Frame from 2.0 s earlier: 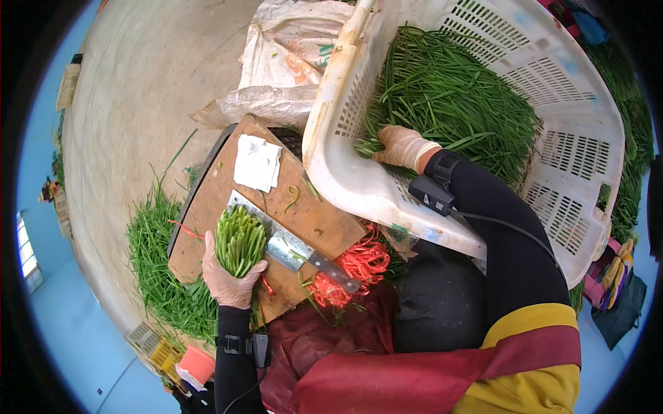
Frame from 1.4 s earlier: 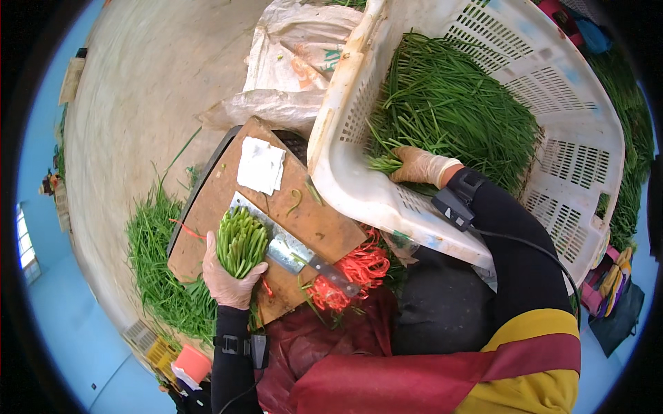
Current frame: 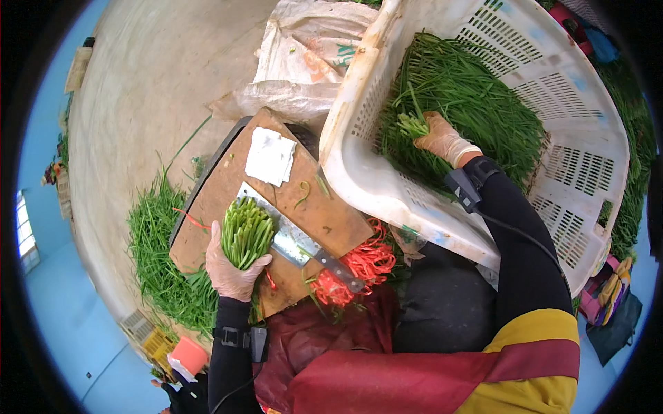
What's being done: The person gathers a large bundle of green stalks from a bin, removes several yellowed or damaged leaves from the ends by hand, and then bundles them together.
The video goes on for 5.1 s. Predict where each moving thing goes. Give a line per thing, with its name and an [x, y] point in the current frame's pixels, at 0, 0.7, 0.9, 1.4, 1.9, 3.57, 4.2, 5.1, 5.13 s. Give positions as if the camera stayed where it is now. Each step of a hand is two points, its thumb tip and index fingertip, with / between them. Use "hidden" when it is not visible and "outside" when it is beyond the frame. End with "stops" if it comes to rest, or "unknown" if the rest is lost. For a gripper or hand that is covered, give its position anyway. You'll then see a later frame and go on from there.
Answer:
bunch of green chives: [425, 143] [424, 171] [435, 173] [435, 171] [426, 169] [458, 155] [588, 150] outside outside
left hand: [274, 259]/[218, 227] [274, 259]/[220, 226] [273, 260]/[214, 224] [273, 260]/[215, 225] [273, 259]/[214, 224] [269, 256]/[214, 222] [254, 271]/[185, 235] outside outside
right hand: [415, 142]/[425, 116] [415, 189]/[413, 161] [422, 177]/[406, 146] [448, 127]/[447, 113] [410, 184]/[411, 149] [449, 166]/[439, 143] unknown

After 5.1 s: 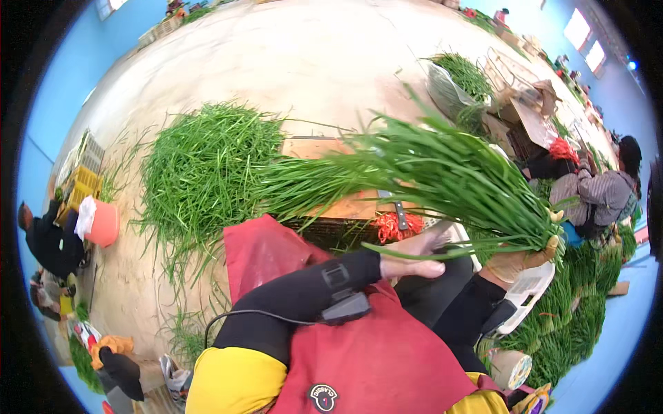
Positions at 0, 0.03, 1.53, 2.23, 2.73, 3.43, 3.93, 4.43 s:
bunch of green chives: [461, 181] [453, 178] [300, 225] [286, 214] [340, 211] [215, 264] stops
left hand: [440, 272]/[460, 220] [438, 259]/[461, 218] [307, 209]/[312, 205] [306, 193]/[299, 180] [386, 199]/[373, 189] [127, 230]/[132, 236] [147, 280]/[156, 285] [130, 278]/[141, 280]
right hand: [555, 245]/[556, 209] [554, 242]/[555, 205] [381, 270]/[380, 257] [382, 277]/[373, 257] [380, 232]/[338, 154] [346, 260]/[347, 258] [375, 263]/[372, 249] [292, 253]/[272, 240]

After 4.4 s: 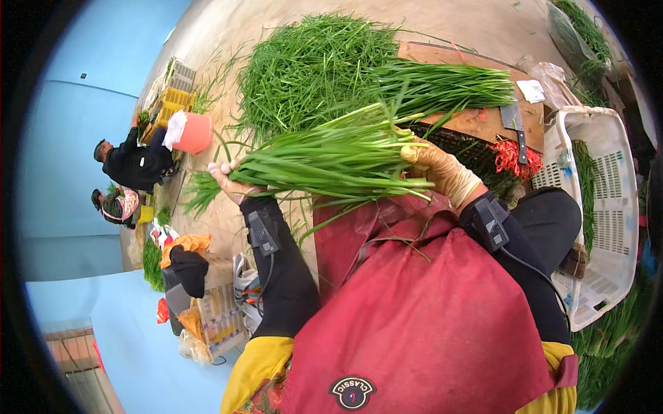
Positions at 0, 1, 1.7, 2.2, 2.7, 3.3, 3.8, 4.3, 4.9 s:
bunch of green chives: [316, 164] [313, 161] [305, 164] [325, 163] [315, 161] [330, 162] stops
left hand: [210, 172]/[223, 173] [215, 153]/[232, 166] [213, 155]/[225, 160] [222, 168]/[231, 168] [221, 170]/[227, 171] [242, 185]/[251, 188] [247, 185]/[257, 187] stops
right hand: [405, 151]/[383, 135] [413, 161]/[416, 161] [389, 166]/[378, 155] [421, 184]/[420, 161] [398, 163]/[408, 166] [418, 186]/[409, 156] [423, 151]/[410, 148] [434, 164]/[432, 169] [453, 175]/[456, 178]

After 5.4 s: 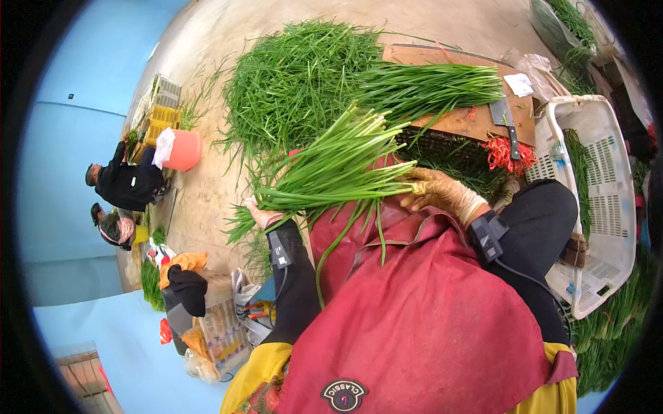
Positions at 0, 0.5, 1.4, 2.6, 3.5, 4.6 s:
single chive stalk: hidden [338, 194] [358, 203] [410, 22] hidden hidden
left hand: [243, 198]/[254, 200] [243, 200]/[253, 185] [245, 197]/[252, 202] stops
right hand: [415, 186]/[398, 173] [393, 201]/[388, 192] [438, 197]/[428, 195] [507, 95]/[491, 59] [429, 136]/[414, 137] [452, 158]/[438, 155]

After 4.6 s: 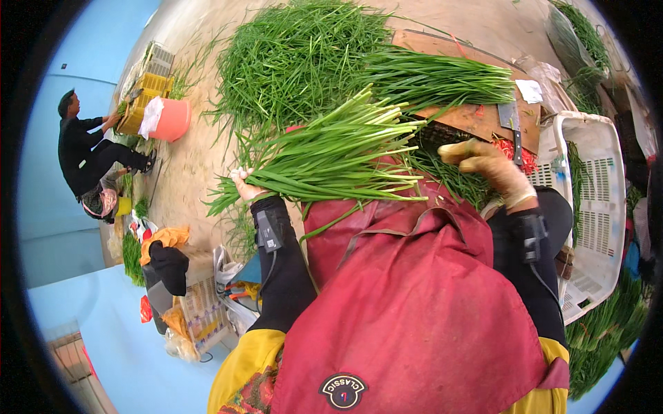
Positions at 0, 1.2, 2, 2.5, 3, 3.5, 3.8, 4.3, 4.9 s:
bunch of green chives: [319, 155] [303, 158] [303, 158] [307, 158] [299, 161] [296, 177] stops
left hand: [228, 173]/[237, 176] [206, 166]/[215, 168] [206, 162]/[214, 163] [197, 163]/[206, 163] [190, 170]/[205, 170] [188, 192]/[207, 192] [184, 192]/[204, 196] [182, 188]/[201, 193] [184, 181]/[202, 189]
right hand: [461, 157]/[446, 151] [376, 152]/[373, 136] [377, 138]/[376, 131] [408, 128]/[413, 115] [442, 160]/[447, 160] [405, 169]/[401, 166] [438, 167]/[438, 172] [430, 157]/[430, 157] [414, 150]/[410, 141]

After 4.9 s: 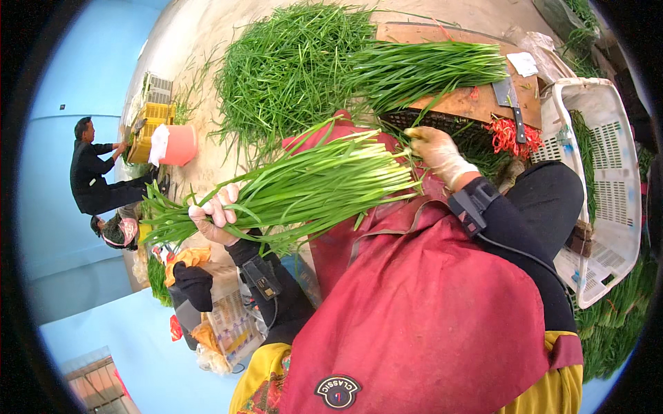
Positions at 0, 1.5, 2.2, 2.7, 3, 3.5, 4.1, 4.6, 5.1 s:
bunch of green chives: [295, 189] [267, 175] [472, 61] [355, 126] [311, 158] [311, 164] stops
left hand: [190, 208]/[207, 213] [187, 155]/[192, 142] [235, 93]/[236, 65] [397, 148]/[423, 122] [230, 143]/[241, 144] [227, 179]/[235, 178] [233, 179]/[240, 181] stops
right hand: [413, 144]/[408, 135] [373, 203]/[359, 104] [437, 109]/[412, 53] [394, 191]/[358, 124] [437, 103]/[422, 105] [383, 219]/[388, 208] [424, 154]/[436, 148] [441, 156]/[443, 150] [392, 167]/[409, 168]

